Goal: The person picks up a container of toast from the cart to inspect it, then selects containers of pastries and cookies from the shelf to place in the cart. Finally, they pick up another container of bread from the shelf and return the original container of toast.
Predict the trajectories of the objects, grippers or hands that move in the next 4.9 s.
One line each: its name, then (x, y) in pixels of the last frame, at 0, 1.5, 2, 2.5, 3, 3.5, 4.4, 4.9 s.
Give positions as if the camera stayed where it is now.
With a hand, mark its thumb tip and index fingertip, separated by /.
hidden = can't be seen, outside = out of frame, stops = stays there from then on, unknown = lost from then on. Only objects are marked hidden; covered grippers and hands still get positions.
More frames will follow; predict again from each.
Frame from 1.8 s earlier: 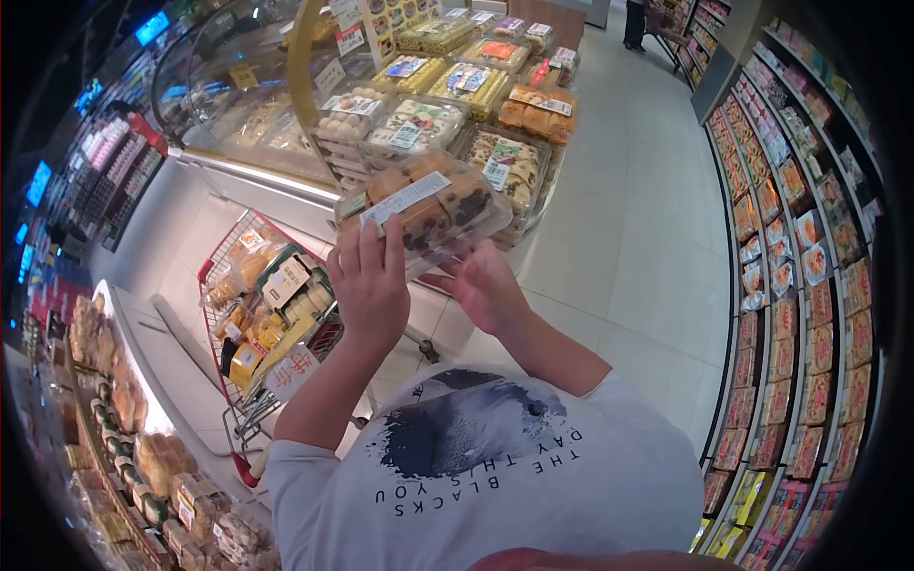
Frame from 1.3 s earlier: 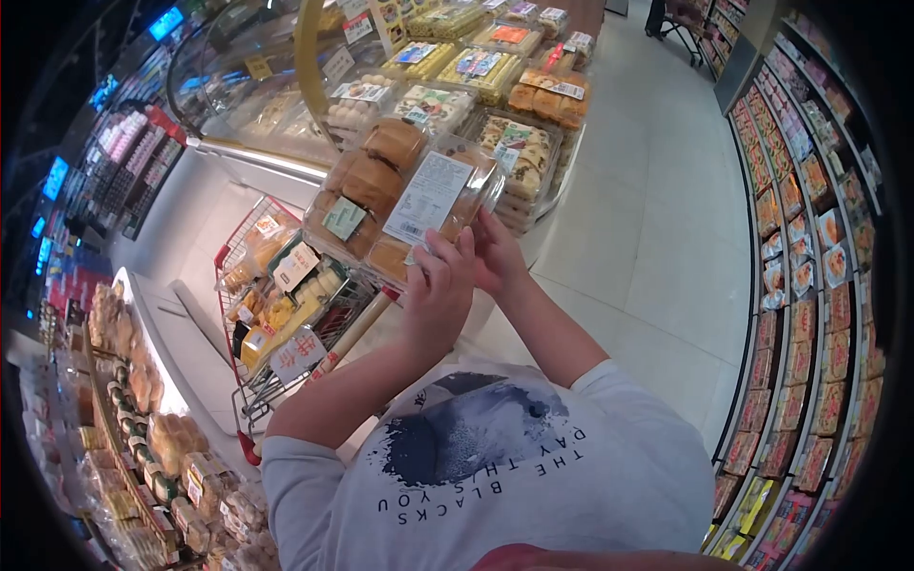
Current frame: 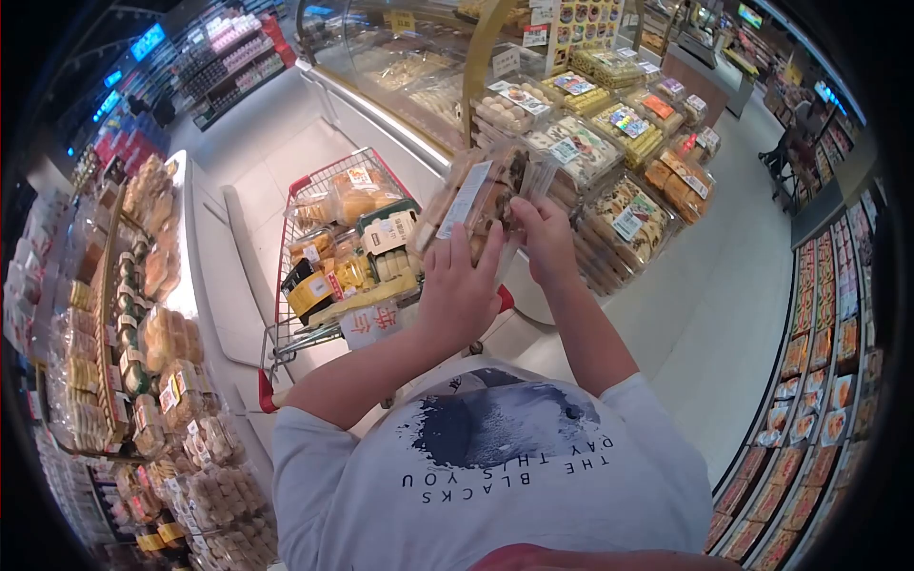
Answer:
clear box of nut cake with green label: (483, 204) (297, 212) (332, 168) (353, 174) (250, 166) stops
red-trimmed shopping cart: (357, 264) (358, 254) (362, 241) (363, 232) (355, 235) (354, 243) (322, 198) (290, 186)
left hand: (489, 288)/(493, 226) (273, 215)/(280, 217) (315, 166)/(319, 169) (331, 167)/(328, 178) (334, 200)/(325, 193) (304, 344)/(293, 334) (289, 266)/(286, 291) (258, 233)/(255, 255)
right hand: (515, 202)/(508, 191) (459, 273)/(461, 260) (459, 268)/(462, 254) (460, 266)/(464, 253) (445, 285)/(448, 270) (464, 313)/(466, 306) (409, 212)/(410, 207) (360, 180)/(361, 175)

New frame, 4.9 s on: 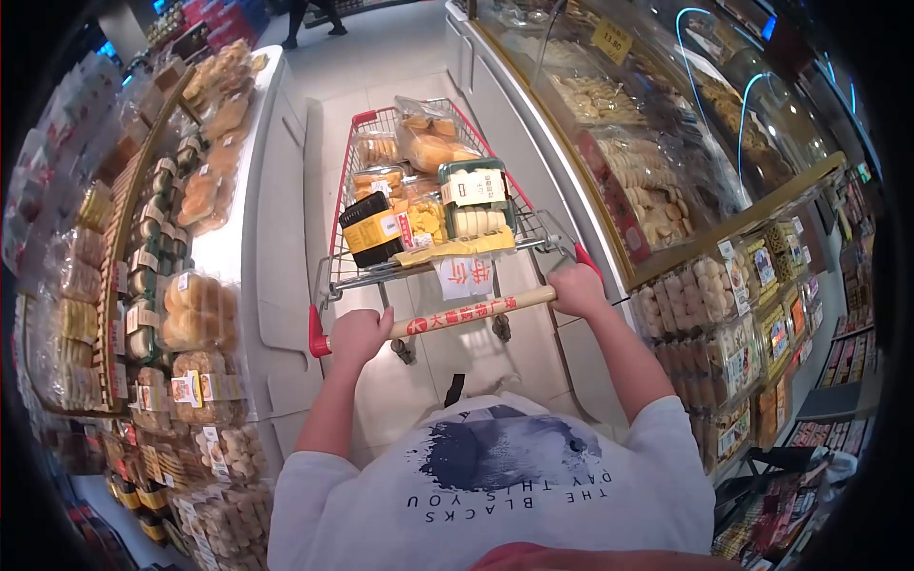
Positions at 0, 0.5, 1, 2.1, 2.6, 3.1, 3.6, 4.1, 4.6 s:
red-trimmed shopping cart: (433, 207) (393, 144) (362, 104) (303, 71) (307, 51) (302, 44) (292, 42) (291, 39) (300, 28)
left hand: (389, 311)/(373, 333) (346, 239)/(338, 259) (315, 191)/(309, 207) (274, 114)/(269, 126) (270, 96)/(266, 105) (269, 82)/(266, 90) (270, 72)/(268, 79) (272, 63)/(270, 70) (278, 54)/(276, 59)
right hand: (556, 296)/(560, 289) (502, 211)/(505, 205) (454, 148)/(457, 144) (369, 87)/(369, 83) (352, 66)/(354, 63) (343, 55)/(344, 53) (341, 50)/(342, 47) (339, 43)/(339, 40) (340, 32)/(341, 29)

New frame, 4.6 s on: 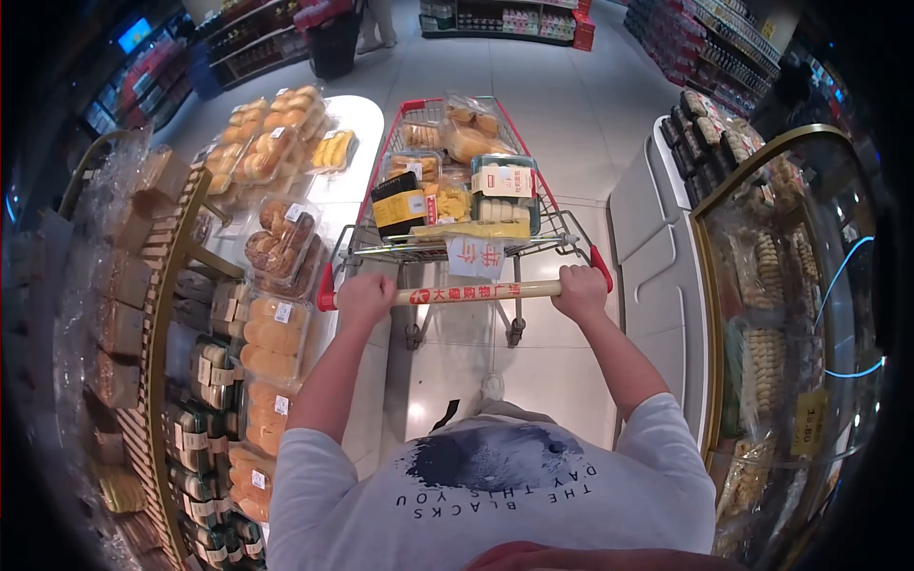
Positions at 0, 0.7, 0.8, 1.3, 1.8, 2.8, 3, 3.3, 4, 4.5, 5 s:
red-trimmed shopping cart: (460, 193) (466, 139) (463, 134) (451, 120) (457, 118) (492, 112) (490, 108) (492, 111) (533, 112) (542, 119) (528, 117)
left hand: (388, 279)/(381, 286) (411, 203)/(404, 212) (412, 195)/(406, 205) (419, 166)/(413, 177) (436, 164)/(426, 174) (484, 167)/(483, 168) (490, 169)/(489, 170) (501, 168)/(498, 165) (546, 164)/(542, 155) (511, 178)/(501, 175) (434, 218)/(426, 226)
right hand: (562, 285)/(567, 284) (565, 201)/(569, 198) (565, 194)/(569, 191) (557, 162)/(559, 159) (566, 153)/(568, 150) (621, 124)/(620, 117) (548, 124)/(546, 114) (520, 168)/(523, 164) (589, 167)/(587, 165) (625, 170)/(620, 167) (545, 153)/(545, 145)

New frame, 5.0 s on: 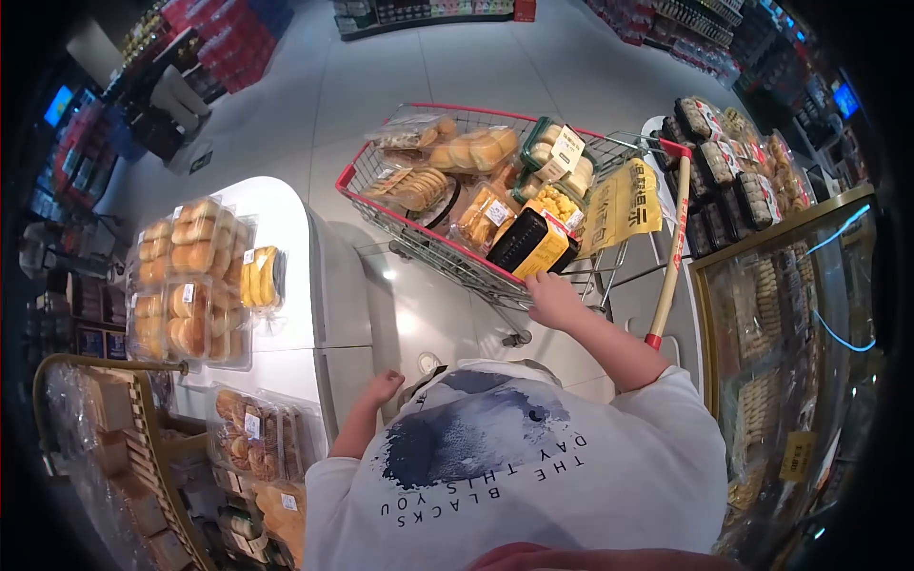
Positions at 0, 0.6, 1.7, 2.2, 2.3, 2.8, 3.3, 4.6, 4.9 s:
clear box of nut cake with green label: (410, 133) (410, 133) (410, 133) (406, 134) (401, 136) (312, 186) (288, 328) (294, 356) (292, 357)
clear box of golden buns: (474, 150) (474, 150) (469, 148) (471, 153) (473, 150) (449, 127) (315, 156) (171, 308) (174, 317)
left hand: (403, 377)/(396, 377) (371, 364)/(369, 363) (366, 155)/(370, 170) (394, 138)/(398, 146) (389, 140)/(393, 146) (280, 219)/(290, 212) (283, 364)/(282, 356) (293, 392)/(302, 396) (304, 391)/(317, 397)
right hand: (536, 305)/(535, 287) (538, 298)/(535, 291) (487, 126)/(511, 147) (487, 137)/(498, 151) (488, 138)/(507, 149) (482, 122)/(485, 129) (347, 134)/(349, 139) (165, 272)/(165, 269) (164, 287)/(174, 277)

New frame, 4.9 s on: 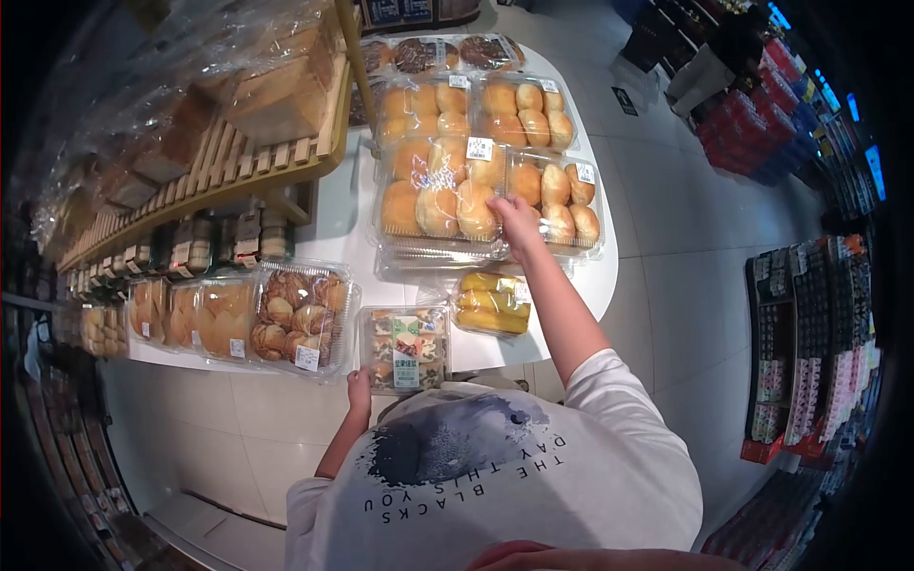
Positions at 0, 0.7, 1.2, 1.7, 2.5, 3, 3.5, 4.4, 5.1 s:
green tray of yam toast with paper sleeve: outside outside outside outside outside outside outside (493, 548) (455, 500)
left hand: (364, 368)/(360, 370) (347, 370)/(365, 375) (359, 382)/(357, 380) (401, 397)/(399, 391) (434, 418)/(427, 411) (411, 418)/(406, 412) (436, 455)/(434, 447) (450, 557)/(501, 515) (415, 479)/(431, 472)
right hand: (487, 201)/(503, 196) (611, 352)/(616, 350) (595, 547)/(594, 547) (568, 522)/(562, 524) outside outside outside outside (512, 518)/(522, 489)

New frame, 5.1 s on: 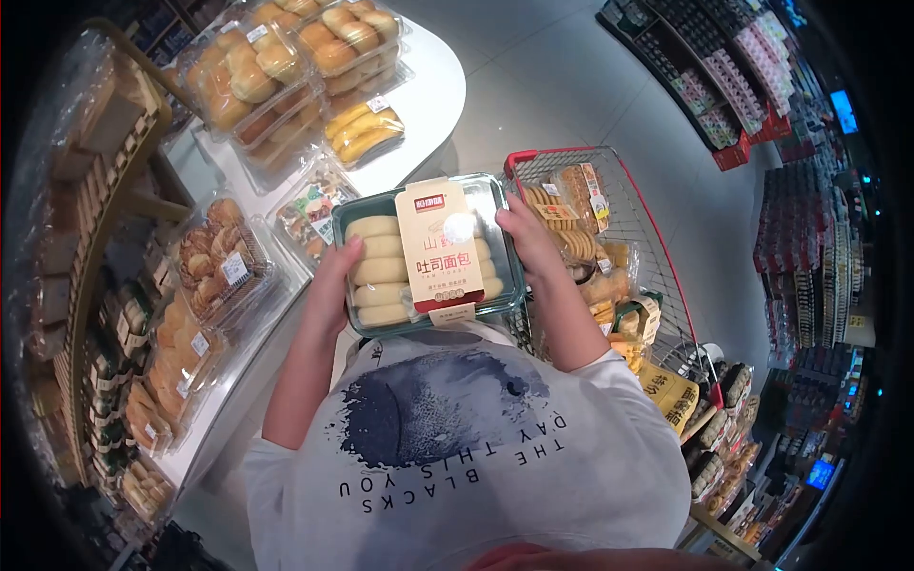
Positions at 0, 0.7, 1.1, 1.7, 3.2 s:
green tray of yam toast with paper sleeve: (428, 254) (323, 336) (237, 427) (175, 388) (112, 326)
left hand: (353, 238)/(374, 236) (258, 364)/(280, 343) (212, 456)/(210, 436) (183, 436)/(173, 419) (109, 354)/(120, 355)
right hand: (491, 213)/(481, 193) (323, 270)/(321, 260) (248, 402)/(242, 364) (172, 369)/(175, 355) (106, 304)/(119, 296)

